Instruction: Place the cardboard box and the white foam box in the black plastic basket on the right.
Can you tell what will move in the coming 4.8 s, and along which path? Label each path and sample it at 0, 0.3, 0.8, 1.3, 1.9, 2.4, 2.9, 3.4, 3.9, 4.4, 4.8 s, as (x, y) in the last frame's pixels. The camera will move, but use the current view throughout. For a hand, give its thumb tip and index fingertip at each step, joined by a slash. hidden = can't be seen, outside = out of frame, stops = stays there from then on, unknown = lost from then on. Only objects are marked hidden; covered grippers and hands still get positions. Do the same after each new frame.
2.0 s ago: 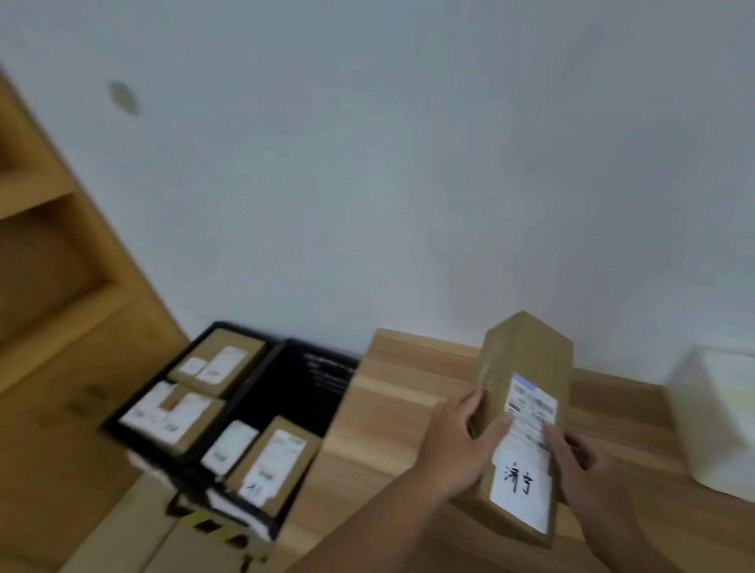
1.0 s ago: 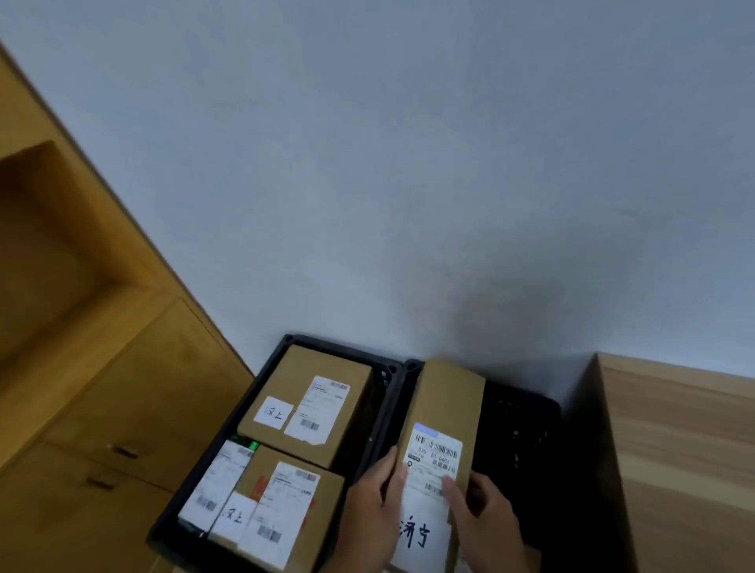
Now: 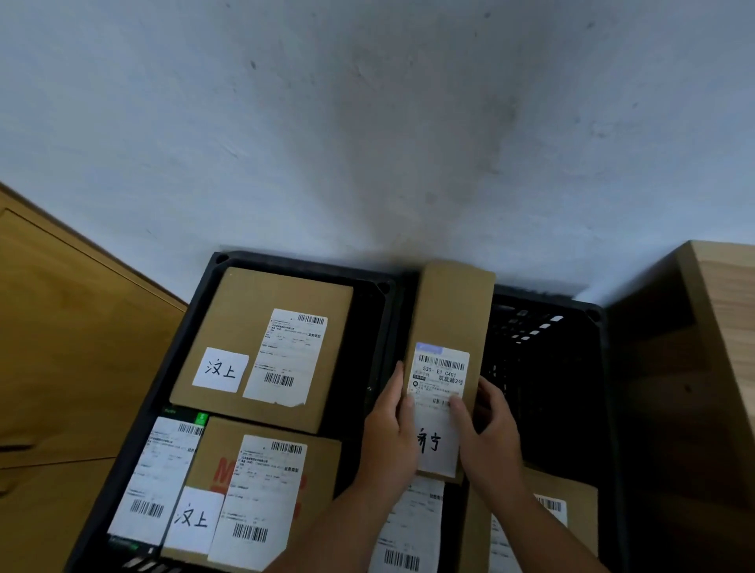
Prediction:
long narrow cardboard box: (446, 366) (442, 384) (435, 388) (426, 375) (419, 389) stops
left hand: (410, 394)/(401, 363) (427, 418)/(392, 376) (421, 410)/(399, 373) (428, 415)/(406, 377) (415, 442)/(417, 403) (432, 471)/(438, 438) unknown
right hand: (454, 401)/(469, 377) (450, 410)/(461, 394) (441, 409)/(454, 396) (430, 411)/(445, 394) (436, 400)/(443, 392) (473, 474)/(459, 438) unknown

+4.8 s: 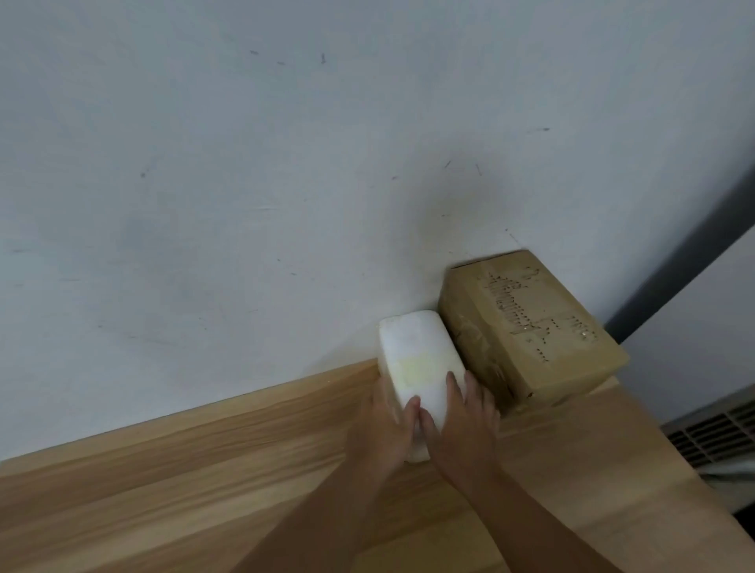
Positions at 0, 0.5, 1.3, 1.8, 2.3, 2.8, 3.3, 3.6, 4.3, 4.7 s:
white foam box: (420, 376) (388, 397) (342, 410) (363, 446) (330, 499) outside outside outside outside outside
left hand: (415, 392)/(389, 370) (372, 422)/(351, 391) (347, 496)/(275, 415) (289, 499)/(285, 443) outside/(270, 475) outside outside outside outside outside
right hand: (424, 403)/(456, 368) (397, 421)/(425, 403) (342, 482)/(408, 410) (417, 460)/(406, 455) (370, 527)/(368, 507) outside outside outside outside outside

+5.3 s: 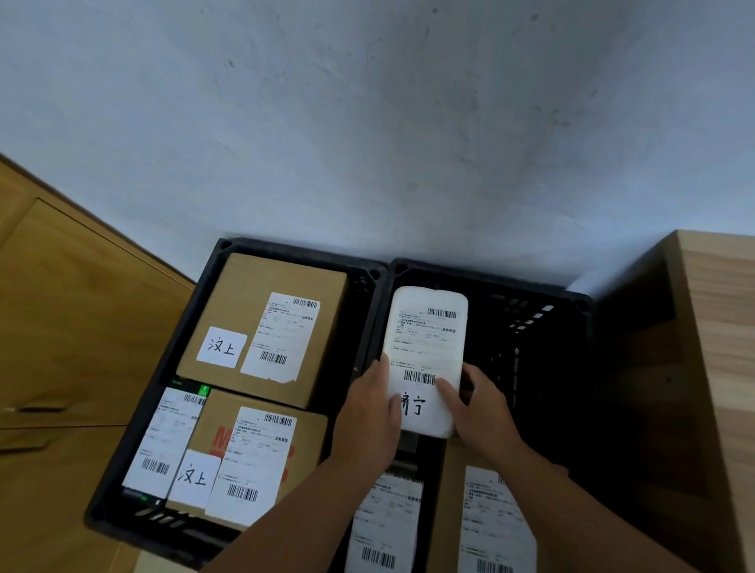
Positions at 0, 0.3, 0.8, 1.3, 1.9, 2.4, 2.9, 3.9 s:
white foam box: (423, 359) (418, 371) (419, 375) (424, 366) stops
left hand: (397, 390)/(382, 353) (405, 401)/(396, 381) (411, 422)/(397, 392) (605, 490)/(582, 399) unknown
right hand: (439, 381)/(448, 362) (430, 392)/(438, 377) (431, 403)/(439, 388) outside unknown

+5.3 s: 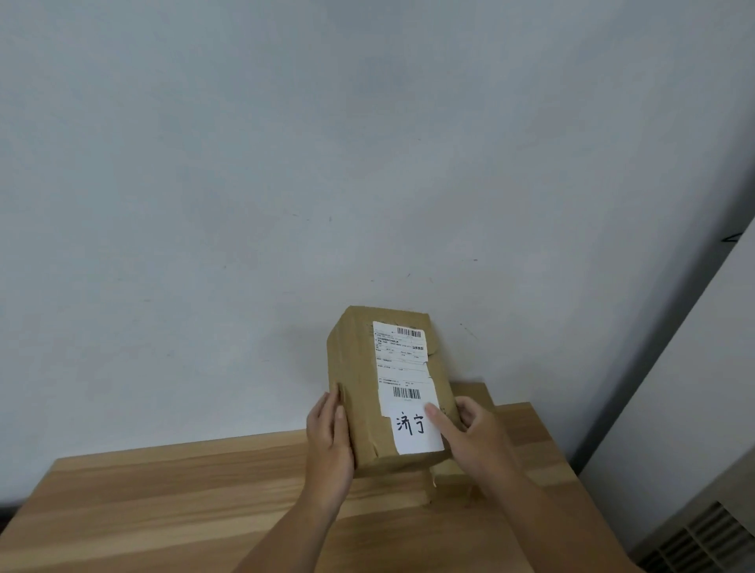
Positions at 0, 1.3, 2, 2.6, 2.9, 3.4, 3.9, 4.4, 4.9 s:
worn brown cardboard box: (389, 388) (82, 567) outside outside outside outside outside outside outside
left hand: (342, 400)/(340, 384) outside outside outside outside outside outside outside outside
right hand: (426, 409)/(433, 412) outside outside outside outside outside outside outside outside

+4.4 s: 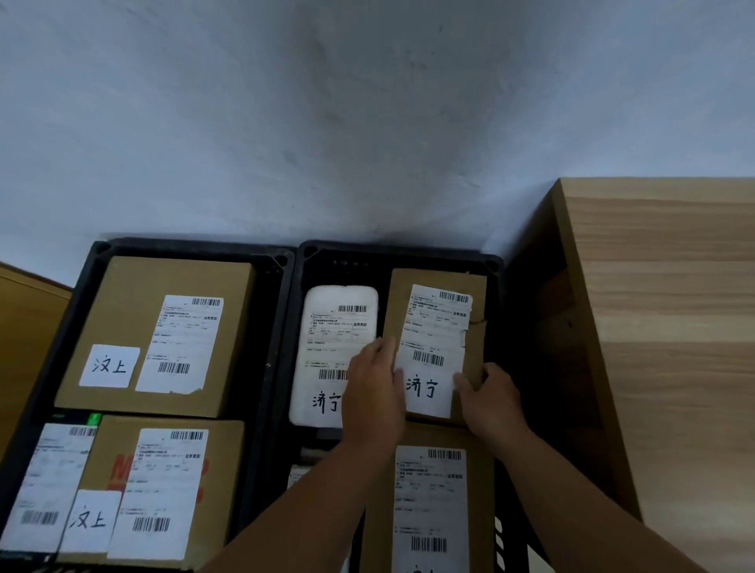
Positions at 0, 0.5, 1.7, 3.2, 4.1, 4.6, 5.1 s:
left hand: (398, 365)/(388, 337) (429, 386)/(427, 362) (431, 369)/(410, 331) (626, 380)/(604, 329) unknown
right hand: (462, 372)/(471, 367) (458, 371)/(470, 355) (451, 353)/(465, 362) outside unknown

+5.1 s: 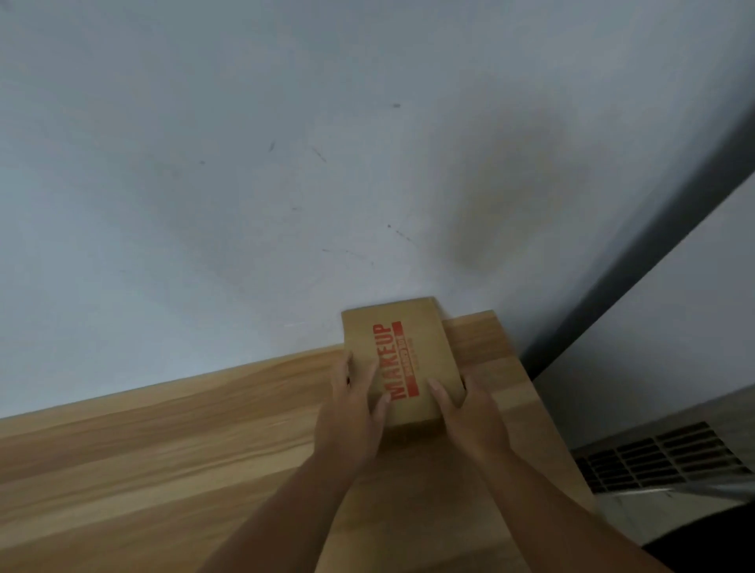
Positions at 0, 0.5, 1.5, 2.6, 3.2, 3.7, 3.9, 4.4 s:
cardboard box with red MAKEUP print: (401, 364) (354, 364) (310, 391) (311, 416) outside outside outside outside
left hand: (385, 390)/(370, 351) (327, 385)/(311, 370) (232, 430)/(237, 399) (214, 474)/(218, 434) outside outside outside outside
right hand: (430, 379)/(448, 379) (382, 399)/(405, 366) (321, 427)/(362, 414) (342, 449)/(345, 422) outside outside outside outside

